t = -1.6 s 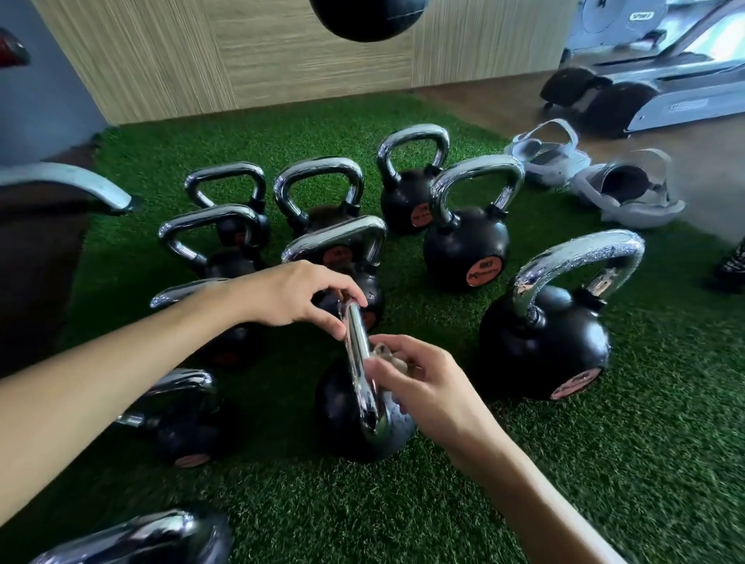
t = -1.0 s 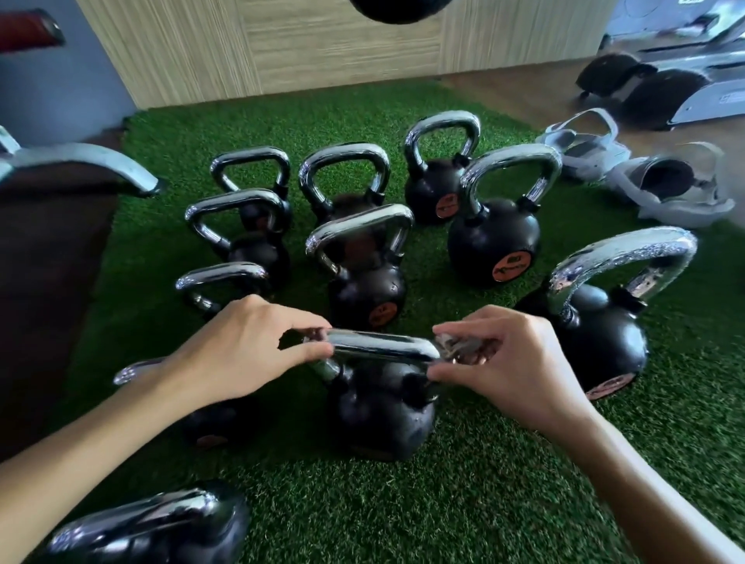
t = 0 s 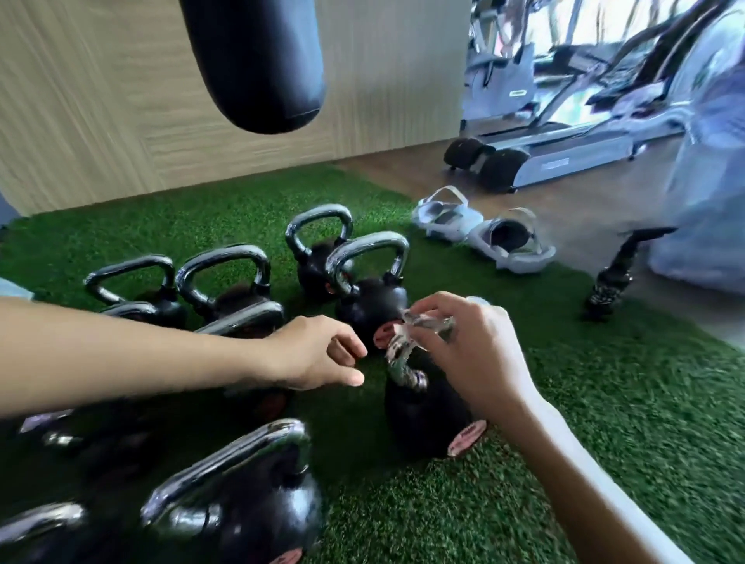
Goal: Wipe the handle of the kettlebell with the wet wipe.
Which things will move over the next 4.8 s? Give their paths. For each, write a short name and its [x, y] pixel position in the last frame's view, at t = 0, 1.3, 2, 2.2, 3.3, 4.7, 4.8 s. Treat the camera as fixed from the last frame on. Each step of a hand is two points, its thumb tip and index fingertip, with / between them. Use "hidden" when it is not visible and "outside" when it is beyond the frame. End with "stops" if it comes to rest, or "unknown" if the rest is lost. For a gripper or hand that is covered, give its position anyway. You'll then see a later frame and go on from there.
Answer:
crumpled wet wipe: [421, 323] [470, 293] [490, 338] [505, 311] [411, 319] [380, 368] [376, 358]
large black kettlebell with chrome handle: [431, 398] [436, 369] [457, 371] [457, 372] [446, 378] stops
left hand: [367, 382]/[365, 360] [405, 361]/[393, 342] [410, 367]/[396, 347] [408, 356]/[411, 329] [407, 330]/[411, 306] [408, 380]/[400, 374] [401, 371]/[389, 367]
right hand: [411, 330]/[414, 314] [476, 289]/[468, 285] [484, 333]/[478, 335] [511, 306]/[507, 305] [468, 314]/[461, 297] [473, 316]/[469, 293] [476, 320]/[477, 300]

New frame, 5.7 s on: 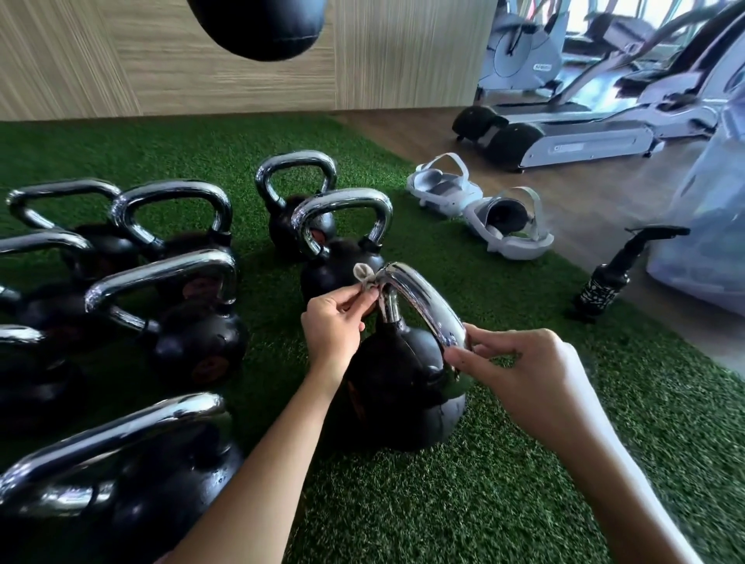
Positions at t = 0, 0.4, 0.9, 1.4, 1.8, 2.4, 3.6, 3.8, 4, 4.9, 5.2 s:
crumpled wet wipe: [367, 276] [380, 268] [434, 344] [428, 386] [427, 349] [541, 313] [448, 294] [452, 282] [451, 282] [392, 353] [392, 378]
large black kettlebell with chrome handle: [407, 366] [409, 369] [408, 363] [412, 365] [426, 382] [424, 356] [421, 371] [419, 370] [419, 371] [398, 371] [402, 369]
left hand: [374, 288]/[365, 281] [393, 281]/[384, 276] [450, 369]/[444, 357] [427, 401]/[430, 382] [432, 381]/[431, 369] [507, 361]/[411, 285] [384, 366]/[435, 280] [383, 364]/[432, 282] [383, 362]/[435, 278] [378, 356]/[427, 274] [408, 334]/[431, 284]
right hand: [447, 353]/[458, 325] [454, 356]/[458, 332] [465, 367]/[459, 331] [467, 370]/[459, 329] [442, 389]/[434, 323] [537, 335]/[554, 308] [444, 304]/[450, 291] [449, 293]/[456, 279] [446, 296]/[453, 283] [391, 370]/[400, 348] [388, 389]/[394, 368]

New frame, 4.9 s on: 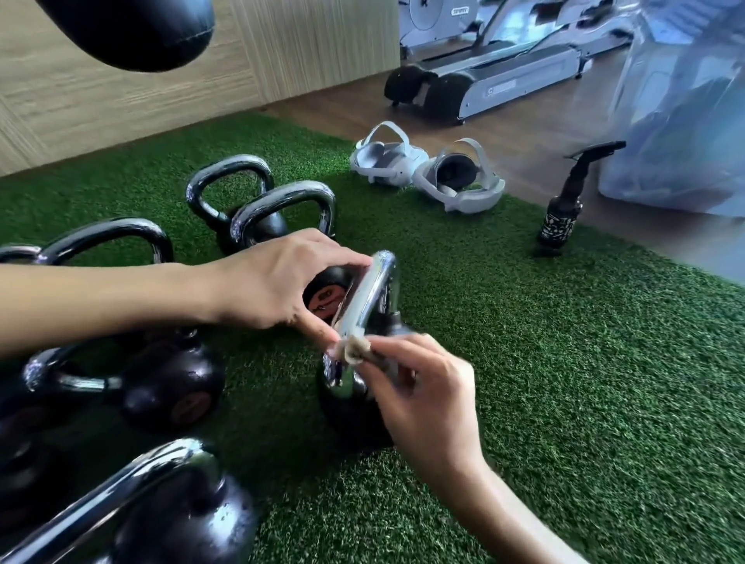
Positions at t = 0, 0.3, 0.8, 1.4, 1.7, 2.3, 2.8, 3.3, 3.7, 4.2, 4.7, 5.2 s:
crumpled wet wipe: [355, 348] [363, 371] [363, 354] [290, 327] [271, 332] [295, 280] [321, 263] [416, 262] [386, 240] [386, 248] [414, 259] [399, 212]
large black kettlebell with chrome handle: [367, 363] [371, 361] [364, 361] [343, 354] [340, 356] [337, 357] [343, 356] [373, 368] [376, 364] [372, 359] [372, 360] [369, 352]
left hand: [341, 355]/[374, 257] [364, 325]/[379, 266] [359, 307]/[361, 253] [289, 289]/[309, 248] [268, 290]/[291, 248] [264, 291]/[288, 249] [267, 290]/[288, 248] [367, 311]/[370, 258] [377, 316]/[378, 258] [360, 362]/[326, 308] [330, 355]/[313, 299] [276, 241]/[267, 223]
right hand: [359, 365]/[361, 340] [363, 384]/[362, 362] [366, 362]/[360, 340] [293, 335]/[290, 322] [275, 338]/[273, 325] [290, 282]/[293, 275] [322, 266]/[327, 267] [408, 265]/[418, 265] [389, 248]/[370, 234] [405, 281]/[375, 244] [414, 292]/[397, 248] [404, 214]/[393, 202]

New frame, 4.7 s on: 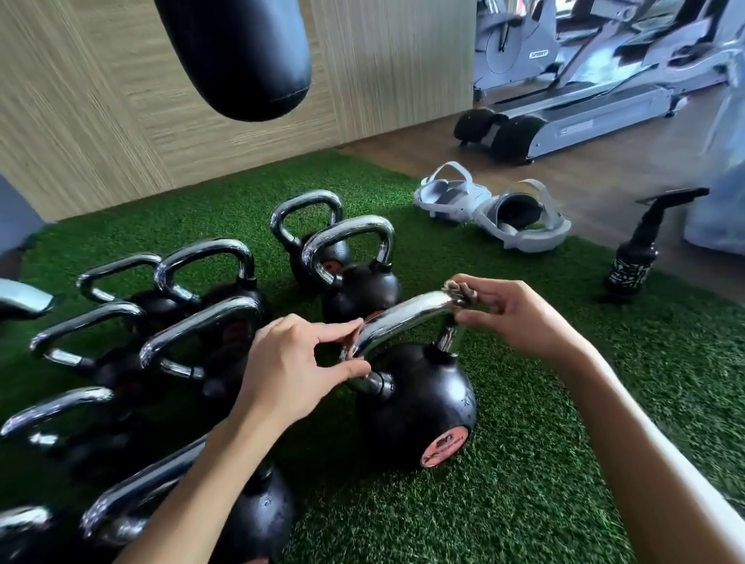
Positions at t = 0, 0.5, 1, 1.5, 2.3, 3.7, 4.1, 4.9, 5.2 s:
crumpled wet wipe: [460, 292] [449, 248] [347, 206] [325, 224] [362, 215] [369, 198] [315, 193] [308, 243] [305, 271]
black kettlebell with chrome handle, marked 20: [356, 279] [356, 279] [354, 277] [345, 273] [350, 274] [343, 259] [343, 257] [348, 272] [349, 271]
left hand: [373, 369]/[363, 318] [338, 266]/[333, 250] [330, 238]/[324, 225] [328, 238]/[322, 230] [329, 241]/[321, 231] [333, 223]/[325, 203] [322, 201]/[305, 180] [310, 249]/[304, 238] [314, 276]/[304, 271]
right hand: [457, 323]/[444, 281] [454, 250]/[443, 240] [351, 211]/[344, 197] [326, 219]/[321, 222] [364, 219]/[361, 211] [371, 197]/[373, 198] [314, 191]/[318, 201] [354, 225]/[351, 217] [355, 225]/[349, 217]

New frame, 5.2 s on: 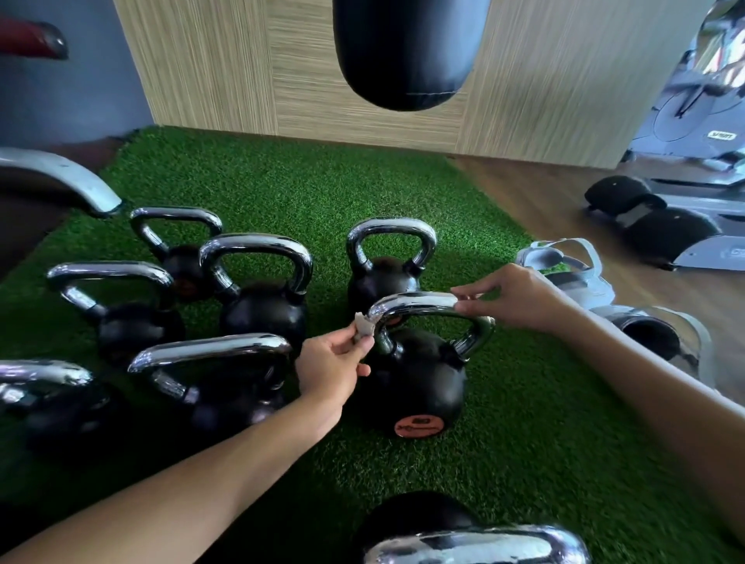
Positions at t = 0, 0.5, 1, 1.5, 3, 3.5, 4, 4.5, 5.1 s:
crumpled wet wipe: [363, 327] [369, 340] [404, 309] [408, 296] [424, 324] [486, 269] [520, 275] [476, 304] [385, 311]
black kettlebell with chrome handle, marked 20: [419, 367] [417, 367] [420, 369] [418, 368] [429, 369] [441, 371] [450, 372] [438, 366] [420, 365]
left hand: [371, 340]/[362, 324] [377, 344]/[373, 335] [407, 320]/[410, 316] [415, 297]/[405, 296] [437, 339]/[423, 332] [465, 313]/[427, 277] [499, 334]/[429, 267] [457, 330]/[419, 261] [394, 342]/[380, 268]
right hand: [452, 307]/[448, 290] [466, 316]/[467, 307] [457, 346]/[474, 359] [458, 346]/[480, 365] [466, 356]/[464, 297] [479, 288]/[481, 261] [508, 293]/[515, 273] [466, 316]/[469, 309] [386, 322]/[395, 332]

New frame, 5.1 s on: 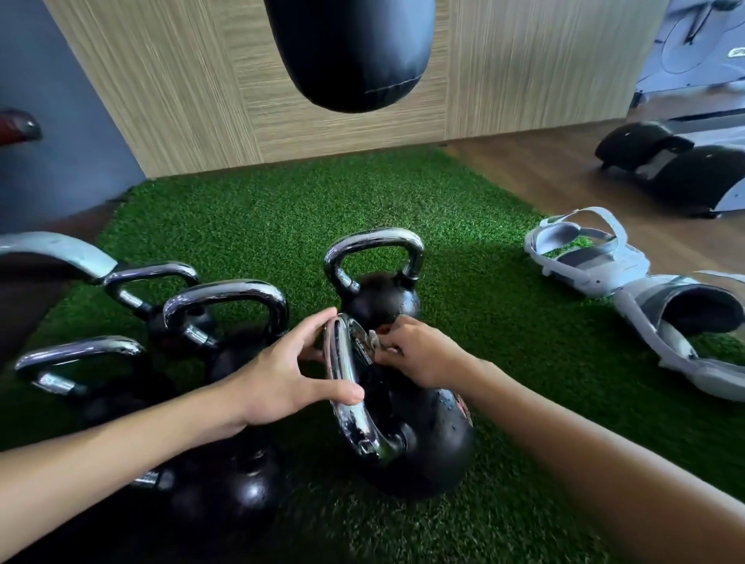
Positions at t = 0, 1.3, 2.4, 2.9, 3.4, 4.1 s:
crumpled wet wipe: [371, 342] [332, 380] [346, 445] [330, 377] [323, 331] [371, 348]
black kettlebell with chrome handle, marked 20: [405, 416] [390, 430] [388, 435] [384, 433] stops
left hand: [362, 399]/[345, 301] [328, 414]/[322, 312] [315, 441]/[311, 323] [317, 445]/[311, 322] [315, 444]/[308, 324] [332, 429]/[330, 323]
right hand: [374, 355]/[387, 364] [334, 386]/[330, 368] [330, 434]/[330, 445] [322, 374]/[320, 383] [320, 333]/[320, 332] [372, 356]/[378, 358]

